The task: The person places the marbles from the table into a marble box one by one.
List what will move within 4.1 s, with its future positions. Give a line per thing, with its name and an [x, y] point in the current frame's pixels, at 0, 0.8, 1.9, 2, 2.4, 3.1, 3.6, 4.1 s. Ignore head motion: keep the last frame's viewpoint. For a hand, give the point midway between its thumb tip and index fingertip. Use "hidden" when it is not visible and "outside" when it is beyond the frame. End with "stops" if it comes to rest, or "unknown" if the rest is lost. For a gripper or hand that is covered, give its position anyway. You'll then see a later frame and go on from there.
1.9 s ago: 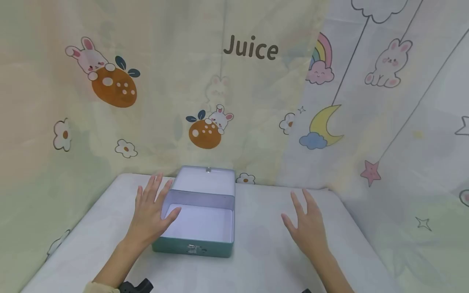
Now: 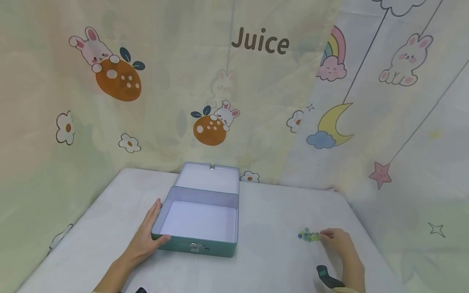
dark green glass marble: [320, 236] [317, 233] [320, 233] [320, 232] [322, 228] [307, 215] [287, 214] [269, 218]
right hand: [324, 238] [320, 237] [323, 234] [323, 234] [326, 230] [311, 218] [291, 217] [271, 219]

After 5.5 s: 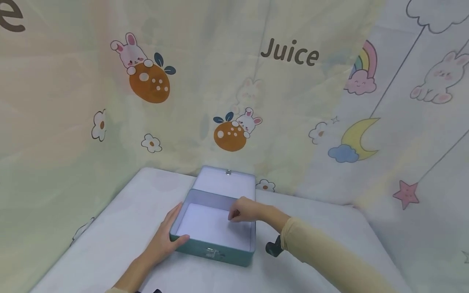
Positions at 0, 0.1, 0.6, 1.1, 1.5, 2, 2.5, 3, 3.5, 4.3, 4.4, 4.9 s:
dark green glass marble: [229, 219] [226, 217] [215, 219] [214, 216] [229, 226] [229, 226] [229, 226] [229, 226] [229, 226] hidden hidden hidden
right hand: [232, 222] [228, 220] [218, 223] [217, 218] [252, 215] [336, 229] [342, 250] [340, 253] stops

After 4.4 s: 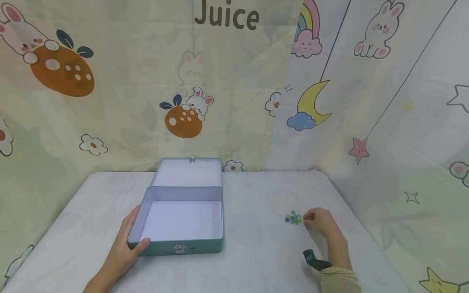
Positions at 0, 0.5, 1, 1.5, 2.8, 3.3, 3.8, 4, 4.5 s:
yellow glass marble: [303, 219] [303, 220] [303, 219] [303, 219] [288, 209] [273, 209] [262, 209] [258, 209] [243, 204]
right hand: [308, 223] [308, 224] [308, 224] [308, 224] [291, 212] [276, 212] [265, 212] [261, 212] [245, 207]

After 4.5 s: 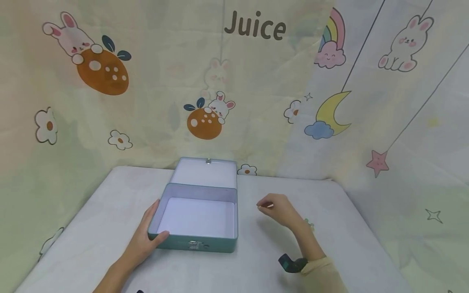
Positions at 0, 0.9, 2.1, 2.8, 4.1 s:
yellow glass marble: [258, 206] [225, 199] [205, 209] [208, 215] [211, 215]
right hand: [260, 210] [227, 201] [208, 212] [211, 216] [209, 211]

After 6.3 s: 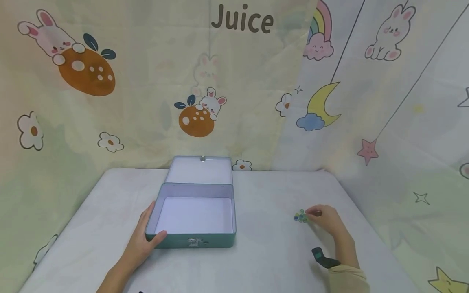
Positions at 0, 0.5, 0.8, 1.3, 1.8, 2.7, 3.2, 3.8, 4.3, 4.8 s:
yellow-green glass marble: [306, 218] [307, 218] [308, 219] [309, 219] [309, 219] [287, 208] [266, 199] [229, 195] [203, 209] [200, 210]
right hand: [310, 217] [312, 222] [313, 223] [313, 226] [313, 225] [291, 211] [270, 202] [231, 198] [207, 211] [203, 210]

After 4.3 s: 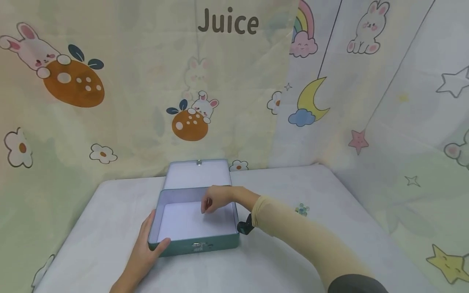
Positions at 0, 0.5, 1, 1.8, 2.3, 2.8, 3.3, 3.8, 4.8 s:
pale green glass marble: hidden hidden hidden [302, 204] [302, 204] [302, 204] [306, 204] [306, 203] [252, 197]
right hand: [207, 214] [203, 213] [203, 218] [214, 190] [288, 188] [309, 208] [309, 209] [310, 207] [253, 199]

